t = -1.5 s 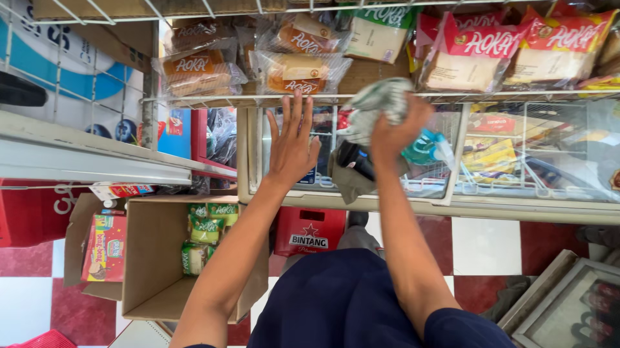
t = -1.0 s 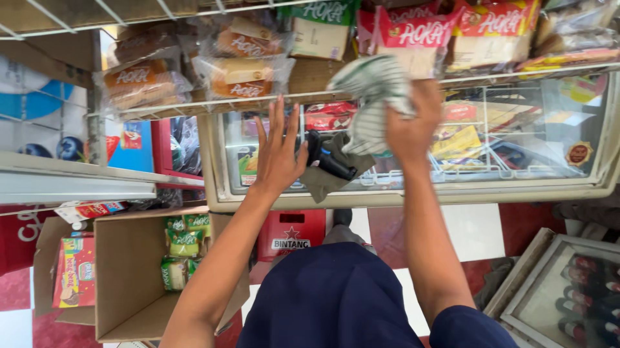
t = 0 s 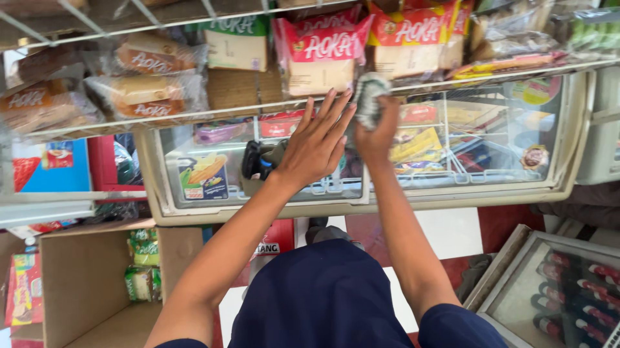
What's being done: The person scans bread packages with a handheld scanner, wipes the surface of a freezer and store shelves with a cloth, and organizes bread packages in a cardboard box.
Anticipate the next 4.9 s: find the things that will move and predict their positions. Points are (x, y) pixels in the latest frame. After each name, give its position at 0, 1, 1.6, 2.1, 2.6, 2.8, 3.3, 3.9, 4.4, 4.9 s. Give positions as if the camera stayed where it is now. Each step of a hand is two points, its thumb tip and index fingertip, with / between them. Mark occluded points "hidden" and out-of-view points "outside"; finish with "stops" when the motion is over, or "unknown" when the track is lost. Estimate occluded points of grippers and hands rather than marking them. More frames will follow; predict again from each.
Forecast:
green and white checked cloth: (369, 99) (461, 104) (470, 94) (469, 95) (385, 167) (471, 110) (475, 114) (519, 87) (494, 101) (500, 91)
left hand: (342, 139)/(350, 104) (419, 139)/(434, 97) (439, 138)/(465, 99) (447, 132)/(491, 95) (425, 128)/(452, 87) (430, 130)/(457, 90) (454, 124)/(487, 85) (474, 114)/(509, 79) (475, 115)/(508, 80) (470, 116)/(502, 81)
right hand: (361, 116)/(377, 101) (490, 105)/(510, 99) (491, 93)/(510, 87) (502, 91)/(516, 91) (411, 139)/(418, 127) (493, 113)/(506, 118) (507, 107)/(514, 113) (570, 72)/(568, 75) (521, 89)/(523, 90) (533, 76)/(533, 81)

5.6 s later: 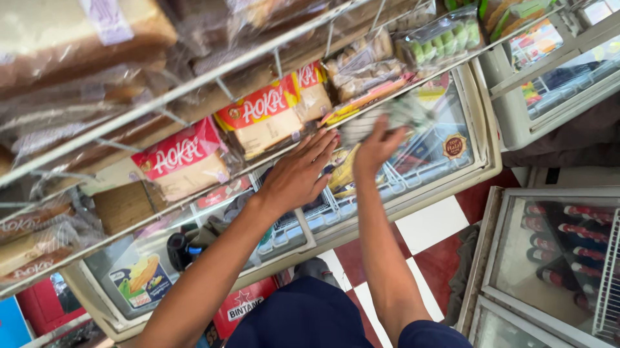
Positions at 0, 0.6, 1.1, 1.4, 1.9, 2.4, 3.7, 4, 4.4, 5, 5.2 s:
green and white checked cloth: (389, 118) (359, 131) (219, 236) (178, 307) (128, 242) stops
green Aoka bread package: hidden hidden (184, 347) (184, 347) (184, 347) (194, 341) (192, 320) (139, 339) (162, 309) (218, 259) (216, 256)
left hand: (329, 178)/(333, 140) (299, 217)/(276, 169) (126, 340)/(142, 314) outside outside outside outside outside outside (138, 344)/(93, 327) (151, 324)/(136, 305)
right hand: (391, 122)/(398, 118) (342, 171)/(353, 141) (172, 326)/(168, 299) outside outside outside outside outside outside (165, 301)/(166, 290) (177, 270)/(182, 258)

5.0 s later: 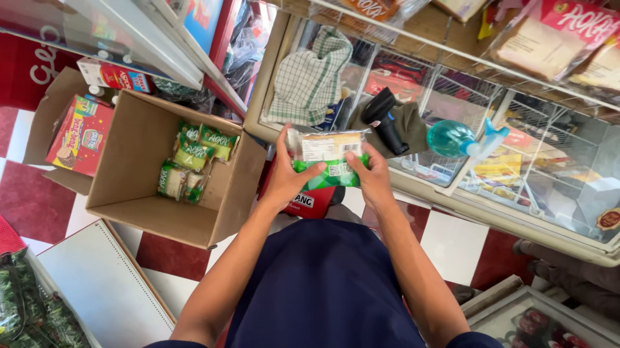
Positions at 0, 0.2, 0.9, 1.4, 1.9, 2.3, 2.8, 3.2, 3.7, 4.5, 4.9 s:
black handheld barcode scanner: (384, 118) (384, 118) (389, 132) (366, 157) (385, 143) (422, 127) (450, 121) (482, 96) (489, 65) (459, 44) (368, 122)
green Aoka bread package: (329, 159) (324, 155) (317, 143) (317, 138) (323, 130) (359, 137) (384, 95) (417, 35) (445, 3) outside outside
left hand: (322, 168)/(287, 123) (325, 161)/(307, 136) (319, 149)/(303, 134) (319, 145)/(302, 127) (322, 146)/(309, 128) (359, 164)/(376, 158) (391, 124)/(365, 73) (428, 55)/(400, 3) (439, 13)/outside (431, 42)/(435, 23) (321, 123)/(323, 122)
right hand: (350, 154)/(347, 146) (369, 140)/(371, 134) (377, 145)/(382, 138) (353, 168)/(356, 169) (369, 151)/(370, 147) (406, 129)/(408, 123) (427, 122)/(444, 105) (464, 82)/(473, 84) (472, 56)/(484, 47) (434, 54)/(443, 49) (350, 127)/(353, 119)

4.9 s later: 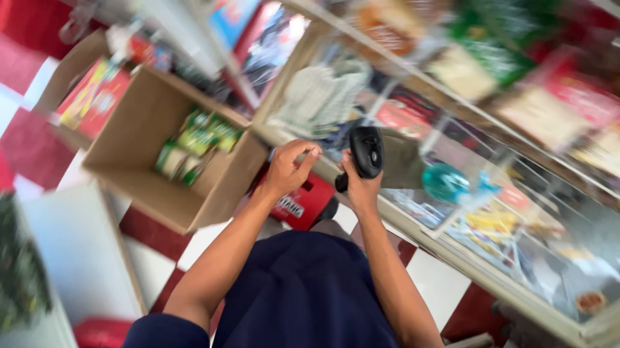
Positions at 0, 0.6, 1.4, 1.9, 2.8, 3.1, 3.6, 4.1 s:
black handheld barcode scanner: (364, 157) (210, 177) (180, 171) (178, 172) (249, 156) (303, 167) (349, 178) (353, 172)
green Aoka bread package: (171, 159) (171, 159) (171, 159) (171, 159) (270, 156) (297, 161) (319, 178) (321, 163)
left hand: (316, 150)/(318, 149) (192, 189)/(189, 187) (195, 174)/(193, 167) (191, 168)/(186, 162) (173, 162)/(180, 158) (192, 161)/(196, 164) (268, 184)/(281, 167) (276, 188)/(287, 165)
right hand: (345, 159)/(350, 151) (198, 190)/(203, 184) (170, 180)/(175, 178) (169, 178)/(172, 176) (234, 158)/(241, 151) (275, 170)/(291, 164) (316, 187)/(335, 174) (330, 176)/(343, 170)

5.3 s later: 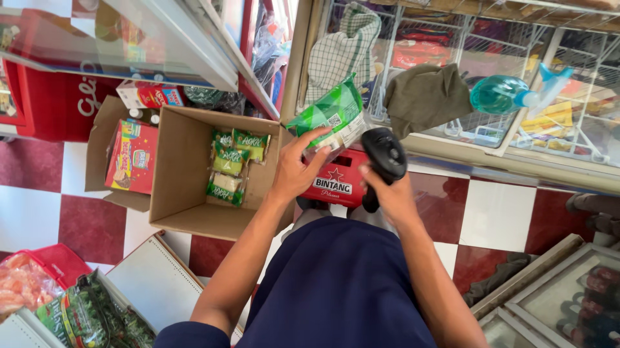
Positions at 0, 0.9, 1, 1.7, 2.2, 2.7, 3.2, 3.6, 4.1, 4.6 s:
green and white checked cloth: (341, 56) (341, 56) (341, 56) (341, 56) (341, 56) (313, 93) (337, 106) (360, 102) (363, 87) (362, 43)
black handheld barcode scanner: (384, 159) (495, 86) (495, 86) (463, 85) (398, 84) (336, 79) (364, 102) (401, 93) (402, 93) (459, 86)
green Aoka bread package: (329, 120) (402, 98) (400, 91) (368, 117) (335, 129) (285, 137) (319, 131) (322, 127) (318, 129) (382, 125)
left hand: (330, 150)/(329, 128) (426, 97)/(429, 56) (413, 75)/(390, 34) (371, 93)/(363, 78) (349, 124)/(338, 108) (288, 133)/(277, 127) (339, 123)/(329, 109) (311, 114)/(327, 111) (310, 119)/(320, 113) (386, 131)/(381, 87)
right hand: (361, 169)/(364, 164) (463, 96)/(476, 86) (465, 95)/(478, 84) (434, 98)/(440, 85) (380, 95)/(381, 89) (330, 97)/(329, 90) (354, 120)/(358, 107) (380, 116)/(383, 101) (383, 106)/(388, 93) (431, 102)/(439, 86)

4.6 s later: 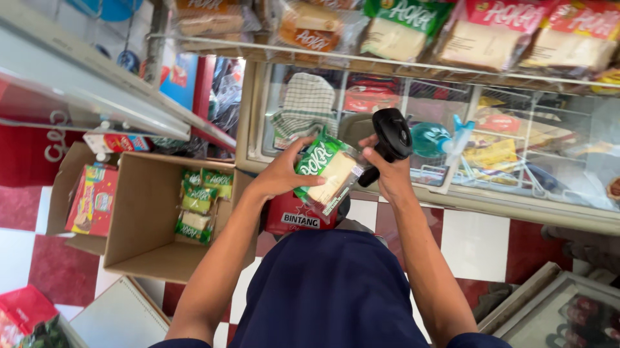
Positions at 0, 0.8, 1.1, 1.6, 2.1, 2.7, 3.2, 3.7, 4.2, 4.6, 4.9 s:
black handheld barcode scanner: (389, 138) (447, 106) (457, 77) (463, 40) (455, 42) (437, 38) (428, 40) (362, 124) (245, 212) (227, 219) (227, 214)
green Aoka bread package: (327, 172) (377, 95) (397, 39) outside outside outside outside outside hidden hidden hidden
left hand: (322, 182)/(318, 140) (356, 110)/(338, 78) (381, 56)/(369, 21) (397, 7)/(379, 0) (402, 16)/outside (404, 32)/(398, 14) (394, 55)/(390, 24) (291, 157)/(290, 153) (229, 226)/(231, 223) (234, 214)/(230, 215) (222, 212)/(221, 210)
right hand: (365, 152)/(373, 137) (415, 116)/(429, 104) (430, 84)/(444, 65) (433, 50)/(443, 37) (429, 57)/(433, 47) (420, 53)/(453, 12) (416, 60)/(435, 29) (345, 137)/(356, 121) (242, 228)/(245, 216) (224, 234)/(228, 229) (222, 225)/(224, 224)

